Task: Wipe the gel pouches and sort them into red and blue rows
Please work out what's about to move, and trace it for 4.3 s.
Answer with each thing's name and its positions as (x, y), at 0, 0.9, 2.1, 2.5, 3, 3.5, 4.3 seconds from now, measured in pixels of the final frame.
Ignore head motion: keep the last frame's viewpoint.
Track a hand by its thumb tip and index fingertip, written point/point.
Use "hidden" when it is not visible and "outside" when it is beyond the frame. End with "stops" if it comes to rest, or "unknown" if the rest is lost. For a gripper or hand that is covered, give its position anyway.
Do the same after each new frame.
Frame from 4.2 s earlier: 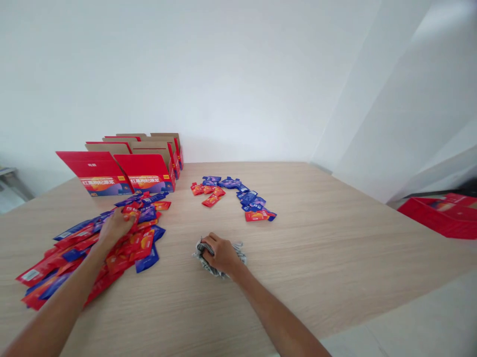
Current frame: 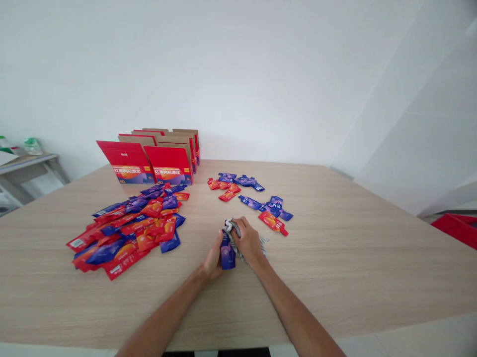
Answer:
grey and white striped cloth: (238, 241) (231, 250) (227, 245) (231, 243) (240, 240) (229, 254) (240, 241)
blue gel pouch: (227, 253) hidden (213, 235) (212, 229) (228, 249) (222, 229) (228, 245)
right hand: (233, 228)/(229, 222) (224, 239)/(218, 234) (225, 235)/(221, 233) (230, 231)/(226, 231) (234, 227)/(230, 222) (221, 242)/(216, 238) (234, 228)/(230, 224)

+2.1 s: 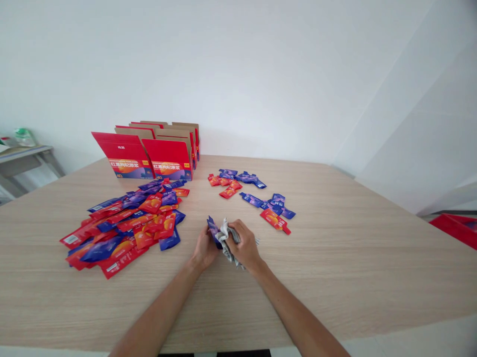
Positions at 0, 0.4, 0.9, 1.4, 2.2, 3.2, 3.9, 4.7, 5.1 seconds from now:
grey and white striped cloth: (230, 244) (234, 242) (242, 239) (231, 253) (242, 239) (230, 259) stops
blue gel pouch: (214, 232) (213, 226) (230, 247) (224, 226) (230, 243) (219, 225) (205, 213) (146, 194) hidden
left hand: (214, 224)/(217, 226) (214, 223)/(218, 216) (229, 230)/(237, 231) (221, 225)/(231, 222) (228, 229)/(236, 228) (217, 220)/(229, 220) (204, 211)/(210, 210) (164, 198)/(156, 198) (227, 214)/(236, 208)
right hand: (227, 233)/(224, 231) (233, 229)/(229, 229) (237, 224)/(232, 220) (223, 240)/(217, 236) (236, 226)/(232, 221) (219, 245)/(214, 242) (216, 252)/(209, 247) stops

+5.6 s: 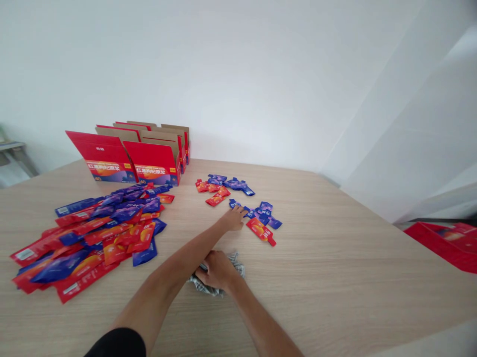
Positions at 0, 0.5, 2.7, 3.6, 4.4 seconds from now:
grey and white striped cloth: (215, 277) (212, 276) (223, 258) (227, 247) (227, 249)
blue gel pouch: (240, 208) (229, 215) hidden (211, 242) (220, 263)
left hand: (242, 225)/(248, 216) (231, 224)/(233, 212) unknown
right hand: (194, 270)/(194, 264) (198, 270)/(190, 265) (217, 243)/(211, 238) (228, 233)/(225, 233) (224, 237)/(218, 231)

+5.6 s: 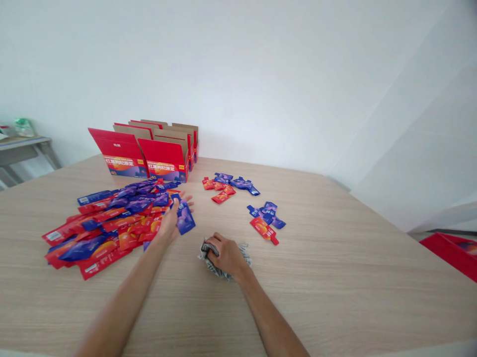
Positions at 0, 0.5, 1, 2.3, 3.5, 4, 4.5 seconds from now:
grey and white striped cloth: (220, 260) (222, 257) (221, 258) (222, 261) (221, 263) (224, 250) (217, 251)
blue gel pouch: (184, 217) (183, 207) (181, 197) stops
blue gel pouch: (256, 212) (256, 212) (256, 212) (256, 212) (228, 215) (220, 217) (216, 221)
right hand: (209, 250)/(203, 245) (209, 248)/(205, 241) (206, 250)/(203, 243) (207, 258)/(206, 251) (206, 260)/(202, 252) (217, 240)/(212, 232) (212, 243)/(207, 235)

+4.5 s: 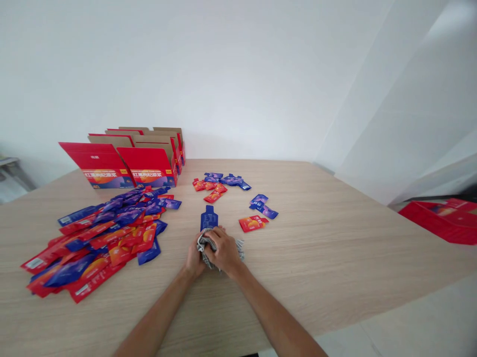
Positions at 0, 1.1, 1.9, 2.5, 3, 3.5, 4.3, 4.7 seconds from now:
grey and white striped cloth: (214, 252) (231, 236) (217, 249) (228, 238) (221, 256) (223, 248) (220, 247) (222, 244)
blue gel pouch: (209, 222) hidden (209, 226) (211, 239) (205, 235) (208, 238) (212, 243) (215, 253)
right hand: (208, 244)/(202, 238) (229, 225)/(224, 221) (213, 237)/(208, 233) (227, 225)/(225, 226) (212, 246)/(205, 243) (216, 239)/(210, 234) (216, 237)/(211, 232) (218, 234)/(214, 229)

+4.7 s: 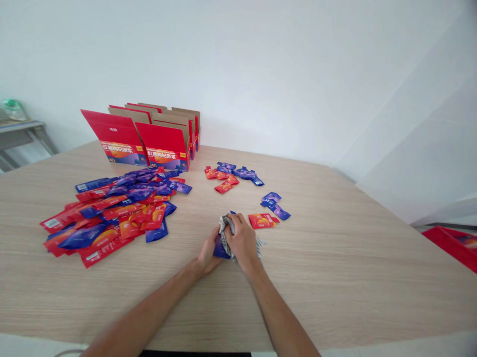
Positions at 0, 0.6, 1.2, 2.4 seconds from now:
grey and white striped cloth: (230, 236) (223, 243) (220, 254) (221, 257)
blue gel pouch: (222, 243) (216, 226) (183, 205) hidden
left hand: (222, 226)/(231, 227) (215, 219)/(225, 220) (180, 196)/(191, 194) (240, 207)/(248, 203)
right hand: (228, 225)/(223, 219) (218, 230)/(214, 225) (208, 241)/(203, 237) (205, 249)/(203, 242)

